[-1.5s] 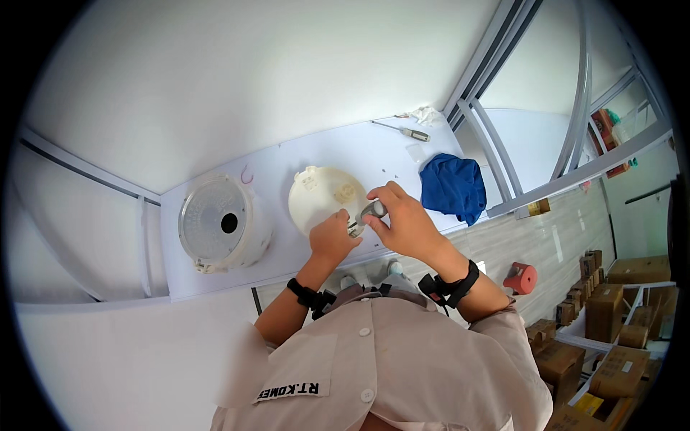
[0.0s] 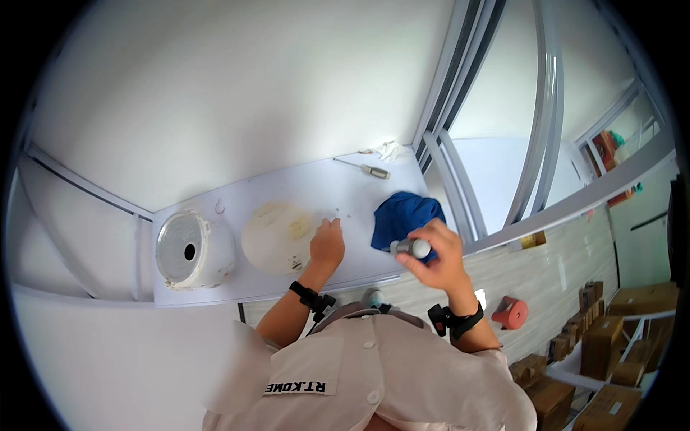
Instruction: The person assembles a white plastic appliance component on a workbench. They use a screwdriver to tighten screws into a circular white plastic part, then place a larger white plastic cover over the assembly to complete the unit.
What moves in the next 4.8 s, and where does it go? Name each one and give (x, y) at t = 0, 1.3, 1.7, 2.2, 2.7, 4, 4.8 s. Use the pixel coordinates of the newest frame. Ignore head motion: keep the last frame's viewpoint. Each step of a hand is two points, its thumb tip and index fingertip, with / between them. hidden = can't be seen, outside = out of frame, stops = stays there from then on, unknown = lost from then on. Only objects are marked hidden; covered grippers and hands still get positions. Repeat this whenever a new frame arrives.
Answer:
large grey and white screwdriver: (408, 248) (431, 218) (427, 211) (423, 216) (418, 216) (318, 234) (305, 240)
small metal screw: (333, 220) (365, 225) (362, 222) (363, 225) (367, 230) (287, 262) (281, 262)
left hand: (339, 232)/(337, 224) (363, 227)/(361, 225) (362, 228)/(361, 223) (364, 229)/(361, 225) (366, 234)/(364, 229) (307, 278)/(292, 242) (303, 276)/(293, 249)
right hand: (397, 255)/(412, 237) (432, 222)/(442, 204) (437, 218)/(447, 197) (434, 220)/(442, 200) (431, 218)/(439, 191) (316, 237)/(327, 208) (301, 248)/(310, 220)

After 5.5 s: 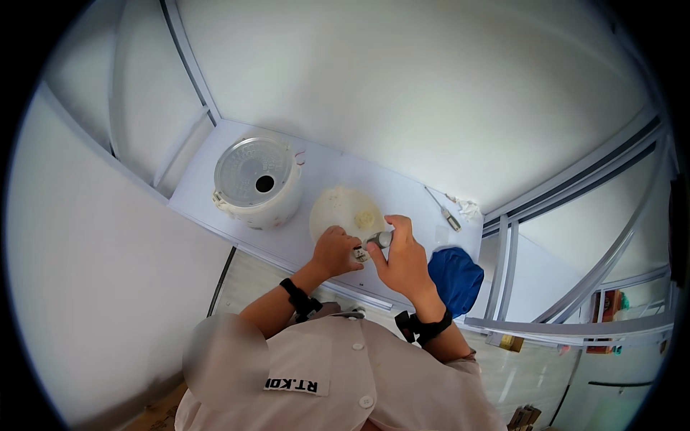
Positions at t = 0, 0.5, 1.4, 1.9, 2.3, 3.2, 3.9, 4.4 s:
large grey and white screwdriver: (377, 241) (388, 245) stops
right hand: (370, 244)/(387, 222) (393, 237)/(414, 236) (391, 247)/(403, 226) (389, 245)/(401, 222) (391, 242)/(401, 222) (384, 246)/(397, 220) (389, 237)/(400, 218) (394, 235)/(403, 220)

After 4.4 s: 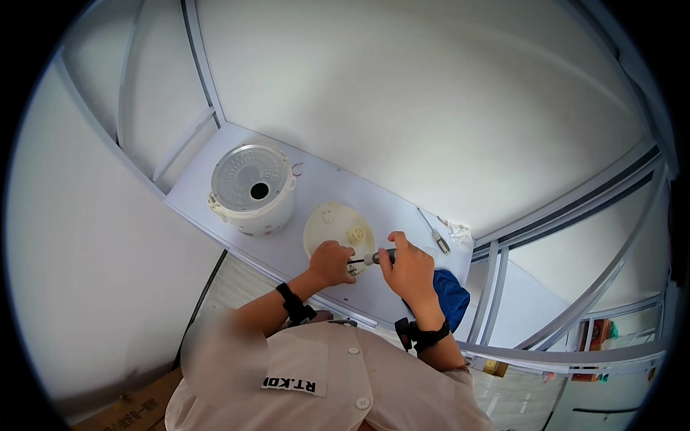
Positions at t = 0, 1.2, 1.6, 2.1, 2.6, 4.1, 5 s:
large grey and white screwdriver: (376, 258) (375, 258) (374, 260) (402, 265) (410, 271) (451, 305) (437, 270)
left hand: (350, 279)/(349, 261) (349, 279)/(346, 263) (340, 278)/(348, 257) (341, 274)/(334, 249) (344, 254)/(325, 234) (397, 266)/(397, 261) (381, 264)/(380, 260)
right hand: (381, 254)/(392, 239) (380, 260)/(387, 251) (370, 264)/(380, 255) (399, 258)/(411, 254) (408, 265)/(421, 261) (446, 304)/(457, 299) (437, 273)/(448, 264)

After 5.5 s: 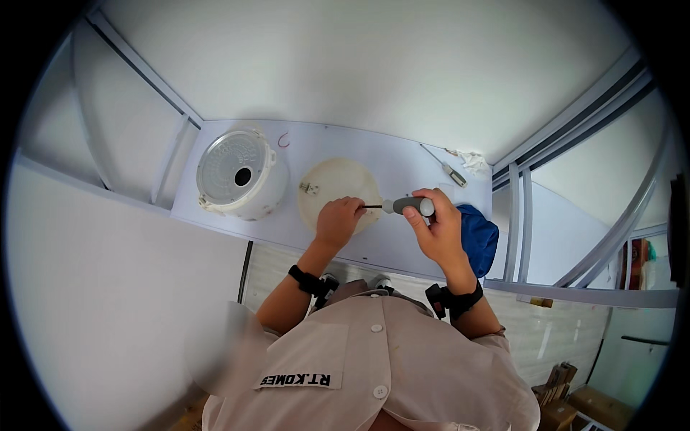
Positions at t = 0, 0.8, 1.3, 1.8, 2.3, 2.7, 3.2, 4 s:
large grey and white screwdriver: (402, 206) (408, 208) (401, 210) (408, 209) (417, 209) (424, 209) stops
small metal screw: (362, 207) (369, 214) (362, 205) (364, 200) (372, 204) (376, 199) (375, 199) (374, 207)
left hand: (364, 211)/(359, 207) (371, 218)/(370, 212) (362, 208)/(362, 202) (365, 204)/(362, 199) (372, 206)/(370, 201) (379, 204)/(373, 197) (380, 203)/(374, 197) (374, 211)/(373, 207)
right hand: (403, 208)/(414, 195) (408, 207)/(423, 197) (402, 220)/(419, 203) (410, 222)/(427, 204) (426, 221)/(433, 205) (433, 223)/(440, 207) (439, 222)/(441, 207) (433, 209)/(444, 198)

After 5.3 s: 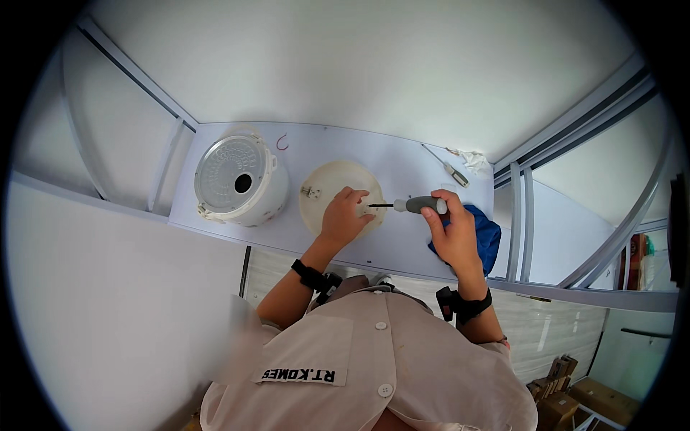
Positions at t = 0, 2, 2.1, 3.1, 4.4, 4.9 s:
large grey and white screwdriver: (413, 205) (396, 200) (395, 199) (393, 204) (395, 207) (397, 208)
left hand: (371, 217)/(367, 196) (373, 234)/(364, 209) stops
right hand: (421, 210)/(433, 195) (397, 204)/(408, 189) (396, 205)/(406, 188) (392, 208)/(401, 180) (399, 210)/(410, 187) (400, 210)/(407, 192)

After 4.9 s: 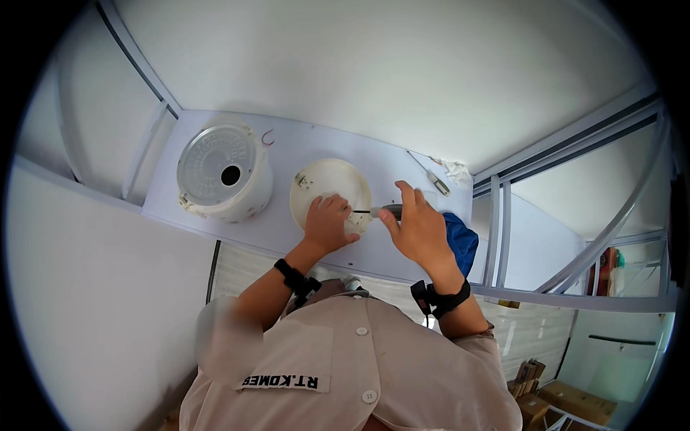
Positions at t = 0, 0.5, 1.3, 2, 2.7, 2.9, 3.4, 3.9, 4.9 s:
large grey and white screwdriver: (386, 212) (382, 211) (446, 234) (467, 267) (476, 248) (475, 244) (446, 246) (417, 245) (397, 246)
small metal screw: hidden hidden (394, 201) (385, 187) (408, 224) (406, 229) (380, 237) (349, 242) (346, 237)
left hand: (354, 237)/(348, 211) (355, 237)/(348, 211) (372, 223)/(366, 198) (382, 203)/(382, 197) (399, 227)/(405, 224) (400, 231)/(402, 228) (373, 241)/(372, 236) (347, 244)/(346, 238) (344, 238)/(346, 229)
right hand: (388, 214)/(398, 197) (386, 212)/(394, 204) (456, 230)/(463, 220) (467, 268)/(474, 254) (482, 251)/(490, 239) (488, 249)/(494, 237) (466, 249)/(472, 234) (442, 245)/(447, 229) (406, 255)/(417, 233)

